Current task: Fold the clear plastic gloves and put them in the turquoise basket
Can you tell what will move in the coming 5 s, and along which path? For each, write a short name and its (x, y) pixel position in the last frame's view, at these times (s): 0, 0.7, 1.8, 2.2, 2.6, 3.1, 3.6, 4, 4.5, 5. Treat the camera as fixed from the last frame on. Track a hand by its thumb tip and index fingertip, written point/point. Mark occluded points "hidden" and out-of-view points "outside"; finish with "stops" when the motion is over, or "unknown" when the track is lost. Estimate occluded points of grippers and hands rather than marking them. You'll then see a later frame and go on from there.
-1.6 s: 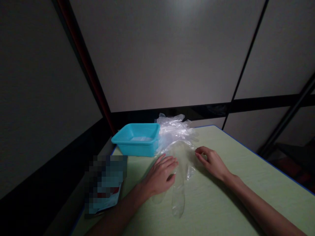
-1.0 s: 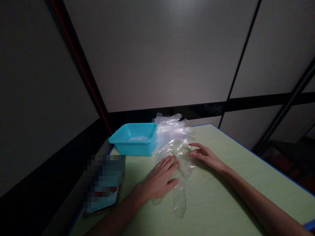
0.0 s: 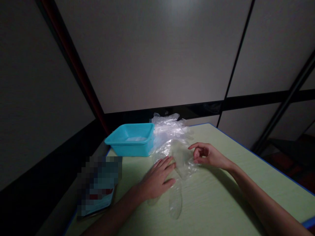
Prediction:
clear plastic glove: (177, 174) (179, 178) (190, 190) (188, 189) (189, 188) (189, 182) (192, 180) (190, 181) (192, 180) (193, 179)
left hand: (174, 181)/(177, 165) (174, 181)/(178, 165) (175, 176)/(180, 167) (175, 174)/(177, 160) (176, 178)/(172, 160) (171, 176)/(168, 157) (171, 170)/(166, 154) (172, 171)/(171, 157) stops
right hand: (194, 163)/(189, 150) (210, 185)/(199, 178) (184, 175)/(177, 158) (181, 174)/(175, 157) (181, 176)/(175, 159) (192, 166)/(187, 152) (197, 165)/(191, 149) (172, 174)/(168, 155) (184, 177)/(177, 157) (202, 163)/(195, 148)

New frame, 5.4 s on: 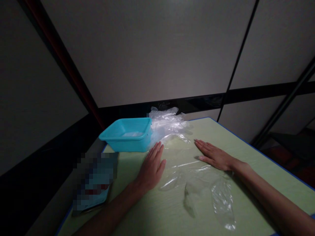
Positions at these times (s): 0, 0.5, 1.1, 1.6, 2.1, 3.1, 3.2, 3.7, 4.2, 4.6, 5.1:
left hand: (164, 161)/(165, 148) (179, 199)/(195, 188) (180, 192)/(184, 182) (183, 184)/(173, 158) (185, 191)/(177, 160) (182, 200)/(172, 161) (178, 199)/(170, 162) outside/(227, 213) outside/(233, 230) outside/(230, 228) outside/(222, 228)

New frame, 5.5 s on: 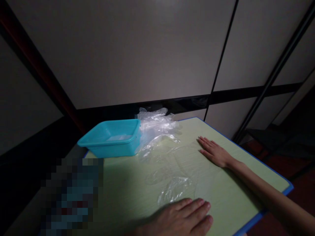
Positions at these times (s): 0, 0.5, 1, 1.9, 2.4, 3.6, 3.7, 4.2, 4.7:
left hand: outside/(212, 220) outside/(216, 227) outside (191, 221)/(204, 204) (189, 216)/(191, 175) (174, 188)/(166, 161) (173, 189)/(165, 162) unknown
right hand: (200, 151)/(198, 140) (204, 147)/(200, 137) (174, 167)/(168, 153) (189, 150)/(193, 137) (195, 143)/(196, 133) (170, 176)/(166, 156) (169, 177)/(166, 157) (182, 160)/(180, 146) (192, 151)/(192, 139)

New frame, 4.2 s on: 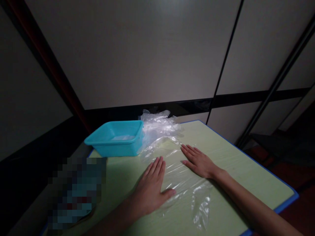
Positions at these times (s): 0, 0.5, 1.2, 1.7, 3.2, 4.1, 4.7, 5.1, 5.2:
clear plastic glove: (182, 177) (183, 177) (183, 179) (183, 178) (185, 176) (197, 157) (220, 114) (206, 148) (207, 152)
right hand: (183, 163)/(181, 148) (193, 154)/(194, 142) (185, 159)/(184, 146) (197, 146)/(197, 144) (209, 165)/(206, 153) (222, 150)/(221, 141) (248, 112)/(248, 93) (210, 173)/(195, 161) (203, 178)/(189, 167)

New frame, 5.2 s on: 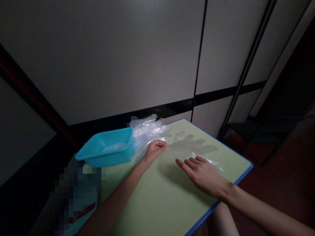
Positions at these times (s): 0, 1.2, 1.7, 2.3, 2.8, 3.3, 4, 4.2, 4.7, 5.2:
clear plastic glove: (190, 147) (183, 172) (178, 173) (180, 174) (182, 174) (178, 176) stops
left hand: (168, 147)/(166, 147) (177, 176)/(167, 158) unknown
right hand: (188, 168)/(177, 162) (195, 152)/(190, 149) (178, 153)/(172, 143) (179, 151)/(174, 143) (179, 152)/(174, 143) (180, 148)/(176, 140) (190, 165)/(186, 150) stops

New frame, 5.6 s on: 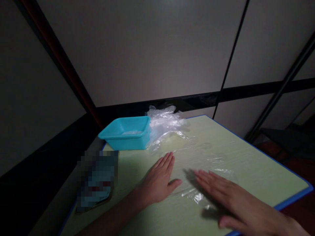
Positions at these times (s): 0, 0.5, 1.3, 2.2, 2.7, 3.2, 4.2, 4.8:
clear plastic glove: (196, 173) (196, 173) (196, 171) (197, 173) (192, 173) (184, 171) (184, 169) (182, 168)
left hand: (181, 182)/(176, 158) (181, 183)/(176, 159) (217, 193)/(211, 170) (172, 168)/(174, 157) (176, 165)/(177, 164) (178, 168)/(178, 166) (178, 173)/(181, 166) (170, 164)/(170, 160)
right hand: (218, 221)/(200, 178) outside/(211, 211) (229, 229)/(211, 212) (241, 227)/(222, 210) (222, 189)/(214, 190) (202, 165)/(199, 166) (200, 164)/(195, 164) (202, 162)/(199, 163)

